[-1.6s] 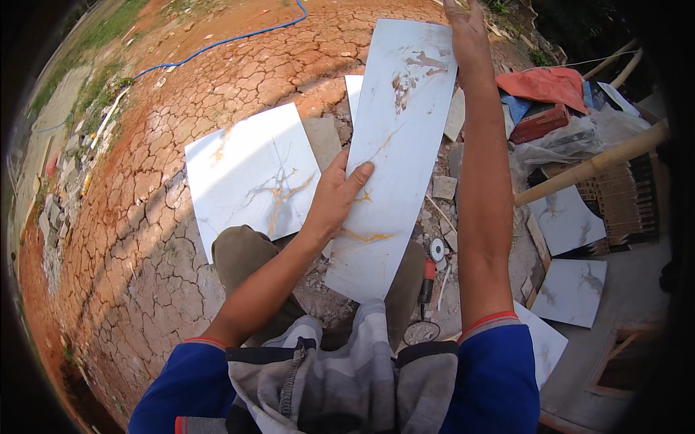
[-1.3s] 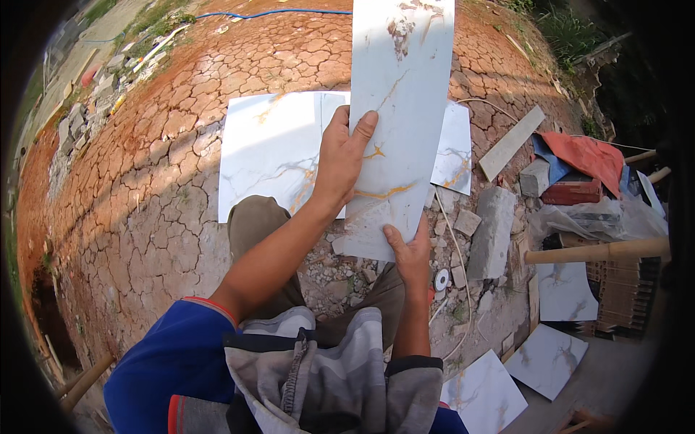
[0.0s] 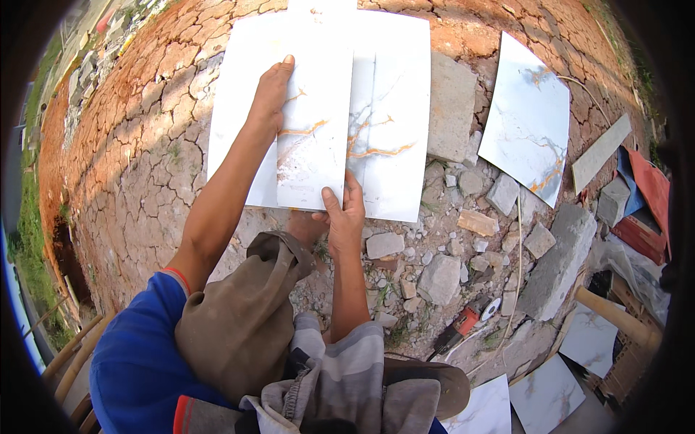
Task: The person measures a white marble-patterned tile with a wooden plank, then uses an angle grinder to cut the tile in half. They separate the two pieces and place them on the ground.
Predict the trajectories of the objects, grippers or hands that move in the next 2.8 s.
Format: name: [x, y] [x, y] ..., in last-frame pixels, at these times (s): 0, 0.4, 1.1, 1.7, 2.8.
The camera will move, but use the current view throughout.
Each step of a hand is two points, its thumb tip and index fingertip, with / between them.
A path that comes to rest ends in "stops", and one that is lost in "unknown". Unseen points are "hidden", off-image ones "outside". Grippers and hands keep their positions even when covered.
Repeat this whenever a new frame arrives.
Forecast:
narrow white marble-patterned tile strip: [318, 100] [335, 99] [336, 107] [336, 108] [337, 114]
left hand: [294, 56]/[305, 66] [316, 62]/[325, 75] [318, 72]/[325, 84] [318, 72]/[319, 81] [377, 16]/[363, 13]
right hand: [330, 186]/[338, 172] [339, 189]/[342, 181] [342, 198]/[344, 191] [349, 214]/[341, 213] [348, 214]/[344, 221]

